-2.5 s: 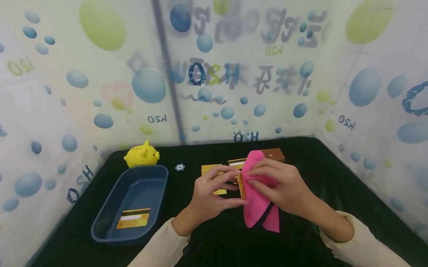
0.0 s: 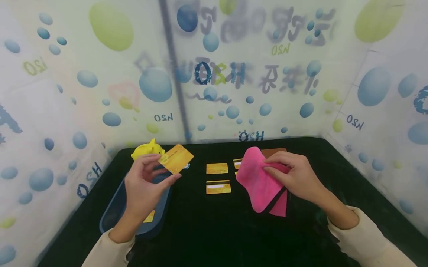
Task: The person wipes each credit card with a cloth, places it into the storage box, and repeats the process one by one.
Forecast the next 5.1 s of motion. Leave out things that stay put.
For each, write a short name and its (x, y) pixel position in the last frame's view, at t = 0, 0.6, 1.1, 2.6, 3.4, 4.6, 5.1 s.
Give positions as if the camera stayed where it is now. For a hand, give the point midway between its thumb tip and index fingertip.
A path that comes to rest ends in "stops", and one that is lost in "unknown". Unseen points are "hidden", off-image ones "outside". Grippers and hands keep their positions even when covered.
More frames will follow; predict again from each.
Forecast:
pink cloth: (261, 182) (264, 183) (266, 183) (268, 184) stops
gold credit card: (176, 159) (150, 157) (146, 217) stops
gold credit card: (218, 187) (218, 187) (218, 187) (218, 187) (221, 187) (224, 185) (229, 182)
left hand: (165, 167) (137, 166) (140, 170) (216, 182) (212, 184) (211, 187) (216, 181)
right hand: (260, 167) (264, 168) (265, 168) (268, 169) (272, 171) stops

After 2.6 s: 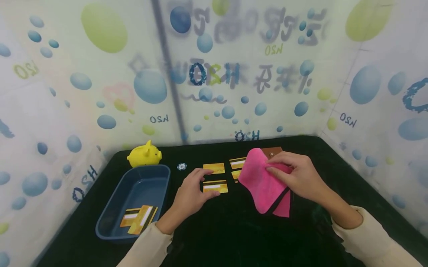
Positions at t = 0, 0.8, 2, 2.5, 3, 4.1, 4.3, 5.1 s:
pink cloth: (263, 182) (267, 184) (267, 183) (266, 185) (261, 187) (255, 192) (254, 193) (255, 198)
gold credit card: (215, 186) (215, 187) (219, 186) (224, 182) (230, 179) (235, 180) (235, 182) (238, 188)
left hand: (213, 182) (209, 184) (207, 188) (213, 181) (222, 177) (234, 181) (236, 182) (238, 191)
right hand: (263, 168) (267, 170) (267, 169) (266, 170) (261, 172) (247, 178) (245, 180) (242, 183)

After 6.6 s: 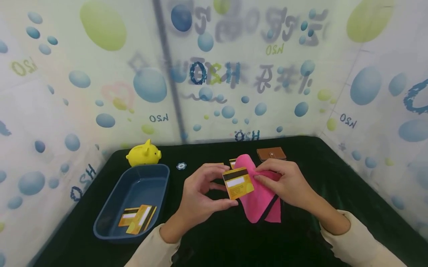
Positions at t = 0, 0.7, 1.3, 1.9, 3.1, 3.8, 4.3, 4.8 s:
pink cloth: (259, 192) (257, 193) (257, 192) (259, 190) (265, 182) (265, 188) (260, 187) (258, 188)
gold credit card: (238, 182) (240, 180) (239, 175) (235, 170) (233, 170) (239, 176) (237, 175) (234, 176)
left hand: (226, 186) (222, 180) (224, 172) (222, 170) (223, 172) (233, 178) stops
right hand: (250, 177) (251, 175) (253, 176) (254, 174) (263, 166) (257, 172) (258, 170) (255, 173)

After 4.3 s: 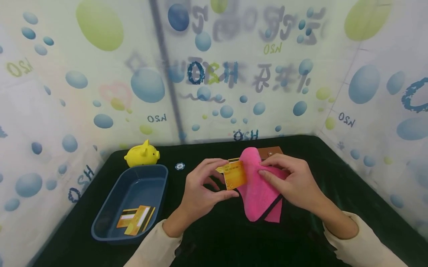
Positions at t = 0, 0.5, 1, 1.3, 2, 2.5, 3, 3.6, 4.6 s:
pink cloth: (258, 187) (256, 188) (254, 191) (253, 192) (251, 195) (252, 196) (254, 196) (256, 193) (255, 184)
gold credit card: (235, 175) (232, 177) (235, 178) (235, 180) (234, 183) (234, 185) (235, 186) (235, 186) (225, 180)
left hand: (229, 178) (229, 179) (233, 180) (234, 183) (235, 185) (235, 187) (234, 188) (231, 192) (217, 187)
right hand: (256, 171) (252, 173) (246, 178) (243, 179) (240, 180) (240, 181) (242, 180) (244, 177) (250, 169)

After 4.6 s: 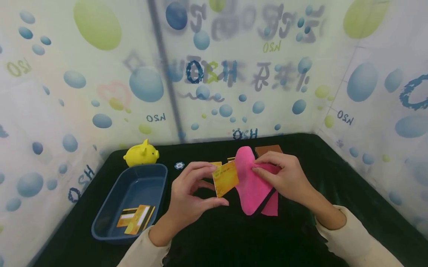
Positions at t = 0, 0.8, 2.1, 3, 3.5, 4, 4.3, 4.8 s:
pink cloth: (255, 182) (258, 181) (260, 180) (267, 179) (275, 179) stops
gold credit card: (225, 179) (174, 164) (137, 204) stops
left hand: (217, 185) (163, 171) (144, 170) (201, 165) (223, 170) (229, 170) (231, 172) (233, 173)
right hand: (250, 168) (257, 166) (259, 165) (267, 164) (275, 164) (278, 164) stops

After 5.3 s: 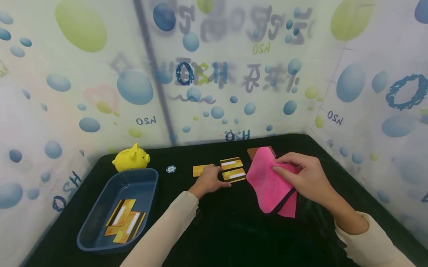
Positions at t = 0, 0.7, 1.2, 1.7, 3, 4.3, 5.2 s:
pink cloth: (270, 182) (272, 183) (271, 183) (267, 184) (260, 189) stops
gold credit card: (234, 175) (235, 176) (234, 176) (228, 173) (238, 177) (239, 186) (234, 190)
left hand: (224, 178) (224, 180) (223, 176) (222, 170) (233, 177) (241, 184) (238, 189)
right hand: (271, 167) (272, 167) (270, 168) (267, 168) (252, 172) (246, 177) (247, 176)

